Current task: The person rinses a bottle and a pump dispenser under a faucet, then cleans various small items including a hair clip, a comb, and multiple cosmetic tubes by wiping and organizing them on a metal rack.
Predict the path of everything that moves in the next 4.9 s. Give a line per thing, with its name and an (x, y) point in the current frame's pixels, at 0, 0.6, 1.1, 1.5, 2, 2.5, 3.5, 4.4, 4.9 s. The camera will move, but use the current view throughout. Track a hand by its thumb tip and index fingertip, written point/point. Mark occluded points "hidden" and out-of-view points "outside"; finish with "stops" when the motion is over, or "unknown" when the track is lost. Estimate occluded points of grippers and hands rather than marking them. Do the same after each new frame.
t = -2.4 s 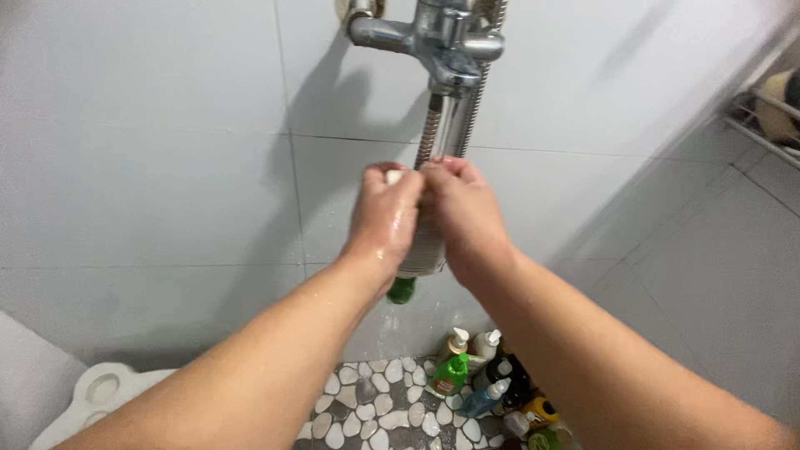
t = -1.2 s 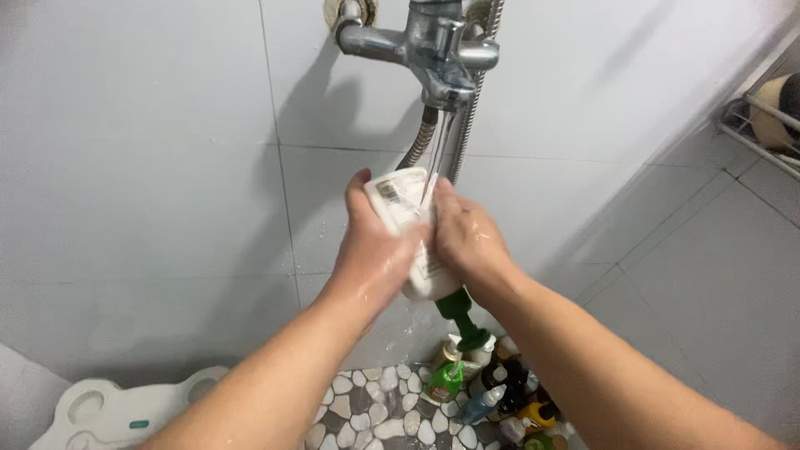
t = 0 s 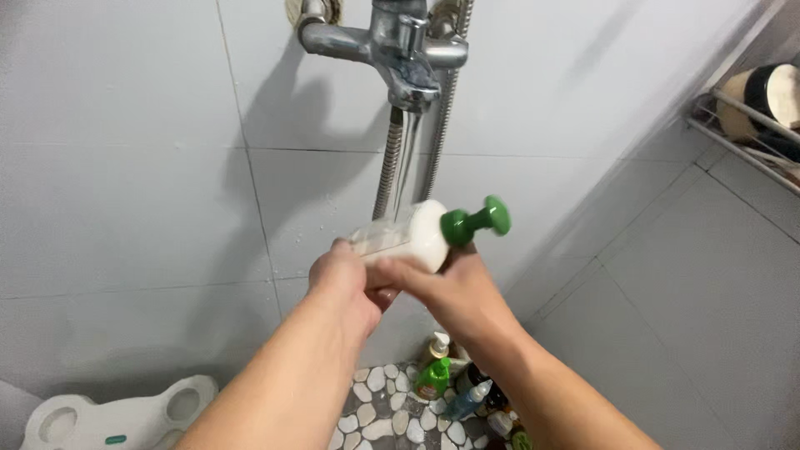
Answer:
white pump bottle with green top: (402, 243) (398, 263) (430, 252) (444, 280) (452, 271) (590, 201) outside outside outside
left hand: (345, 239)/(369, 246) (407, 191)/(413, 209) (407, 177)/(423, 192) (396, 84)/(358, 101) (588, 23)/outside (614, 50)/outside outside outside outside
right hand: (386, 272)/(403, 234) (398, 278)/(408, 216) (449, 196)/(436, 194) (492, 206)/(455, 231) (441, 192)/(450, 203) (631, 133)/(601, 141) outside outside outside

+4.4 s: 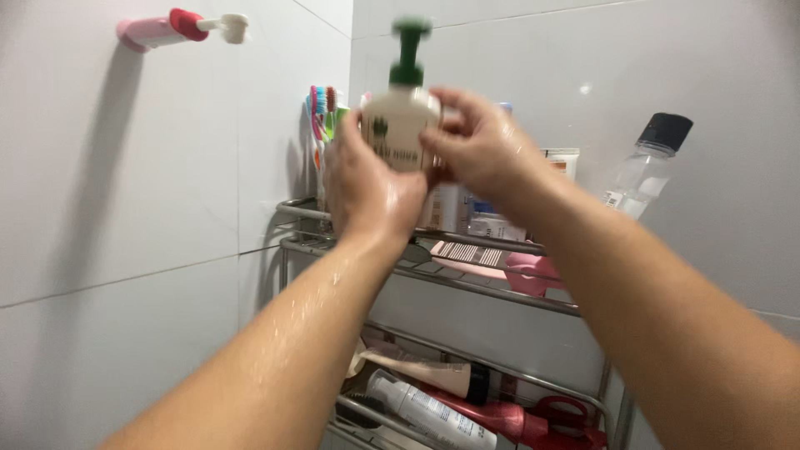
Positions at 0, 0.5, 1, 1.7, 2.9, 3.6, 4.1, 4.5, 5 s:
white pump bottle with green top: (400, 135) (420, 179) (422, 183) stops
small white Sachi foam bottle: (431, 414) (431, 414) (431, 414) (431, 414) (458, 349) (530, 293) (642, 247) (623, 217) (597, 211)
left hand: (454, 159)/(352, 103) (453, 202)/(379, 190) (459, 201)/(375, 167) outside/(447, 435) (483, 373)/(448, 355) (557, 306)/(489, 292) (531, 231)/(516, 200) (529, 235)/(554, 213) (511, 244)/(531, 216)
right hand: (423, 131)/(422, 93) (438, 181)/(455, 140) (666, 302)/(676, 265) outside/(556, 449) (475, 384)/(467, 366) (497, 381)/(503, 335) (586, 258)/(533, 213) (631, 198)/(559, 210) (588, 207)/(535, 196)

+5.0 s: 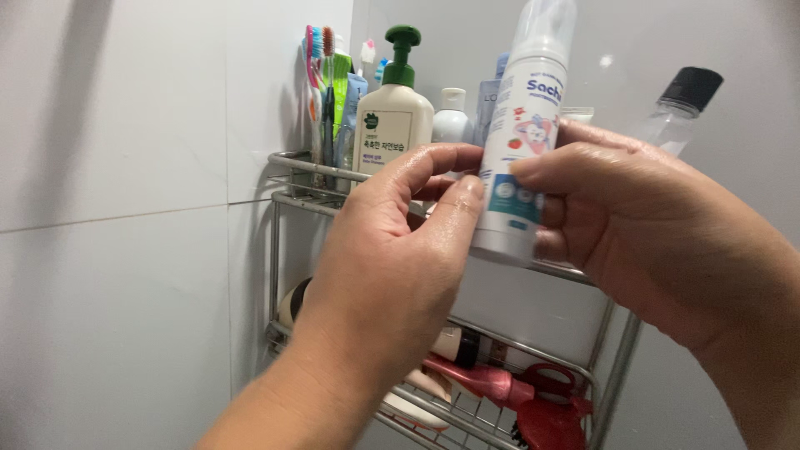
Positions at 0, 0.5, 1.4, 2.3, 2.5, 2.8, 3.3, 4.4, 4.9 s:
small white Sachi foam bottle: (525, 135) (326, 28) (333, 123) (433, 175) stops
pink bow hair clip: (541, 232) (541, 232) hidden (563, 203) (597, 167) (770, 249) (779, 290) (661, 374) (659, 363)
left hand: (473, 179)/(491, 163) (354, 83)/(328, 75) (349, 171)/(310, 164) (348, 145)/(328, 141) (416, 197)/(411, 193) (623, 360)/(617, 336) (612, 324)/(609, 311) (653, 365)/(604, 329) (644, 345)/(634, 334)
right hand: (534, 157)/(497, 152) (429, 137)/(440, 96) (426, 185)/(428, 148) (566, 183)/(578, 188) (613, 158)/(613, 160) (692, 205)/(688, 202) (747, 287)/(745, 277) (710, 411)/(693, 387) (709, 397)/(693, 371)

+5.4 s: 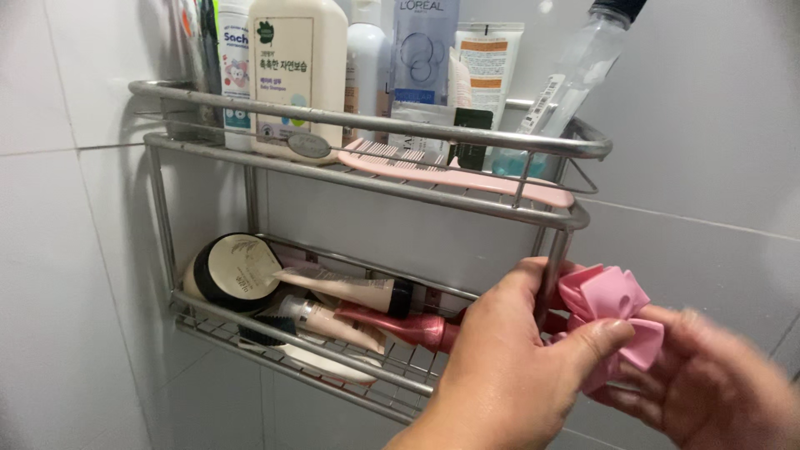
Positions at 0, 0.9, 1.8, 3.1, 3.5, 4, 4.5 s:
pink bow hair clip: (608, 321) (601, 306) (668, 338) (574, 299) (579, 306) (633, 358) (633, 358)
left hand: (628, 327)/(587, 290) (627, 331)/(579, 277) (651, 337)/(625, 260) (576, 305)/(509, 253) (562, 314)/(533, 282) (501, 316)/(497, 287) (359, 291)/(362, 265)
right hand: (678, 305)/(612, 309) (678, 249)/(620, 292) (736, 249)/(661, 274) (675, 234)/(607, 280) (675, 237)/(583, 288) (636, 278)/(643, 269) (380, 285)/(406, 244)

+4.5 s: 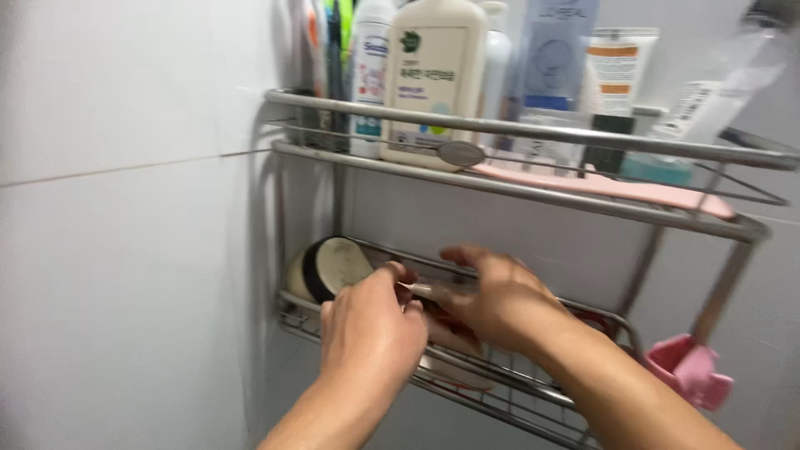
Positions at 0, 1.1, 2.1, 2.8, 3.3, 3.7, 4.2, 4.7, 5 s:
orange and white scrub brush: (452, 371) (438, 332) (471, 322) (459, 313) hidden hidden hidden hidden hidden
left hand: (412, 299)/(412, 274) (352, 307)/(362, 269) (416, 252)/(425, 252) (377, 210)/(406, 276) unknown
right hand: (429, 294)/(451, 256) (439, 354)/(451, 346) (484, 351)/(493, 337) (473, 355)/(468, 321) unknown

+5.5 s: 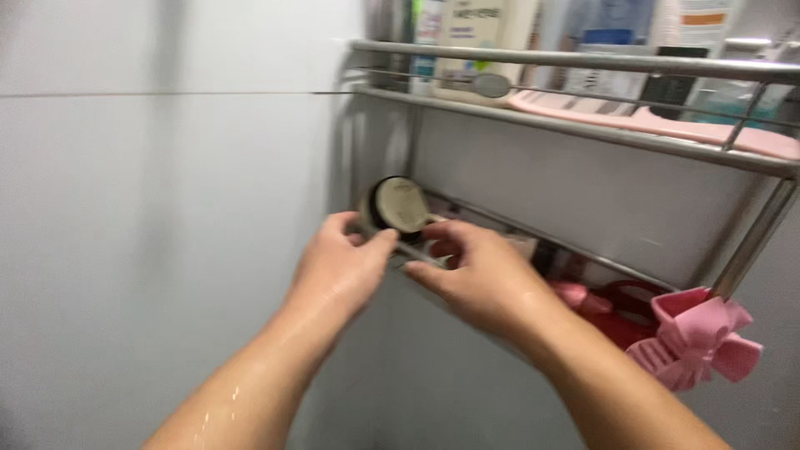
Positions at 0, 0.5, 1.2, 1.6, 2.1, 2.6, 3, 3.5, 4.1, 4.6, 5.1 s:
beige tube with black cap: (510, 245) (463, 263) (450, 235) (458, 256) (483, 251) (536, 250) (566, 273) (544, 311) (572, 360) stops
red Perfect Whip tube: (578, 297) (578, 297) (578, 297) (578, 297) (578, 297) (568, 293) (562, 289) (554, 285) (532, 270) (489, 206) (557, 136)
left hand: (396, 234)/(358, 220) (415, 245)/(398, 214) (447, 241)/(449, 247) (443, 230)/(455, 243) (467, 242)/(477, 248) (512, 262)/(514, 256) (535, 290)/(541, 281) (516, 295)/(524, 274) (530, 258)/(524, 252) (460, 194)/(484, 222) (428, 142)/(470, 180)
right hand: (408, 266)/(429, 232) (459, 279)/(472, 247) (472, 240)/(464, 245) (484, 239)/(475, 256) (498, 249)/(493, 251) (540, 296)/(549, 275) (549, 290)/(556, 256) (579, 313)/(584, 320) (539, 296)/(547, 266) (524, 218)/(513, 225) (578, 138)/(560, 155)

